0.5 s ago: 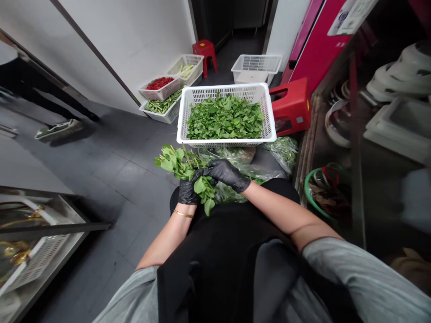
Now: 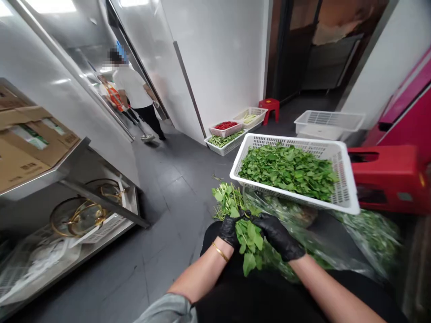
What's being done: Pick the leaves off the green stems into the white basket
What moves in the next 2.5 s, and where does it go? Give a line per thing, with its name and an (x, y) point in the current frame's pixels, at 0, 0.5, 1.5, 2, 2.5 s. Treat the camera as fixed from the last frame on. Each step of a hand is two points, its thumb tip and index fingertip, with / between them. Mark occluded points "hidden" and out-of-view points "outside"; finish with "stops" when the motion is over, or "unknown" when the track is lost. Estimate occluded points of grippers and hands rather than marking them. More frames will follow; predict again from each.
bunch of leafy green stems: (242, 224) (225, 206) (241, 209) (238, 206) (235, 203)
left hand: (248, 214)/(246, 210) (230, 193)/(224, 191) unknown

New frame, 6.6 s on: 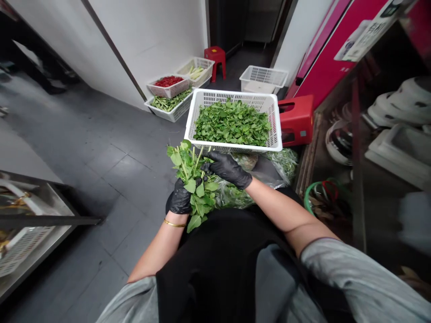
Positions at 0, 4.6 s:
right hand: (203, 164)/(202, 159) (207, 184)/(213, 186)

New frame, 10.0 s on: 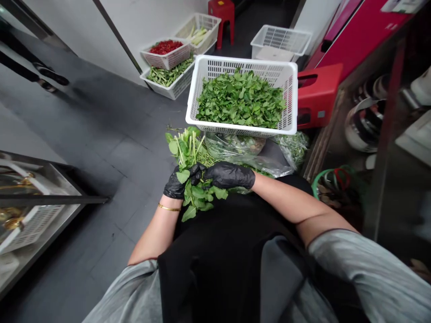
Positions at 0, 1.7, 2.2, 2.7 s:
right hand: (210, 183)/(202, 184) (193, 144)/(204, 155) (194, 159)/(202, 169) (204, 177)/(210, 182)

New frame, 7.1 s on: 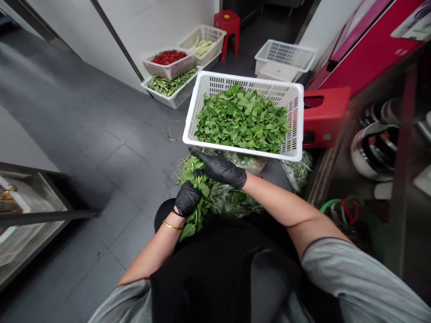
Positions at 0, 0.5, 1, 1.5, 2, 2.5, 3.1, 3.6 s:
bunch of leafy green stems: (195, 190) (195, 190) (199, 181) (199, 183) (193, 184) (186, 192) (187, 195) (186, 207)
right hand: (200, 165)/(194, 157) (233, 111)/(244, 103) (201, 159)/(211, 159) (210, 143)/(220, 147) (205, 148)/(210, 156) (199, 156)/(205, 166) (193, 155)/(196, 164) (206, 171)/(210, 172)

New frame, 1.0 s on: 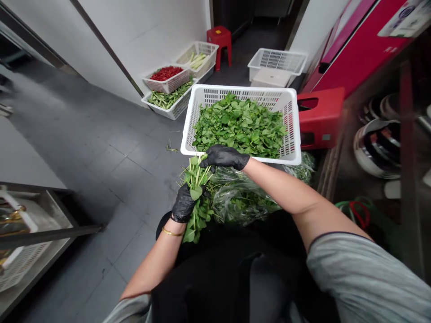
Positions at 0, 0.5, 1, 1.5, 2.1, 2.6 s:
bunch of leafy green stems: (197, 193) (197, 196) (192, 197) (185, 206) (187, 208) (185, 221)
left hand: (207, 189)/(204, 186) (199, 190)/(197, 184) (195, 187)/(193, 182) (190, 192)/(190, 189) (194, 200)/(186, 202) (196, 214)/(189, 210)
right hand: (198, 171)/(208, 170) (205, 155)/(216, 158) (201, 160)/(207, 167) (196, 169)/(203, 178) (190, 168)/(194, 176) (204, 183)/(208, 183)

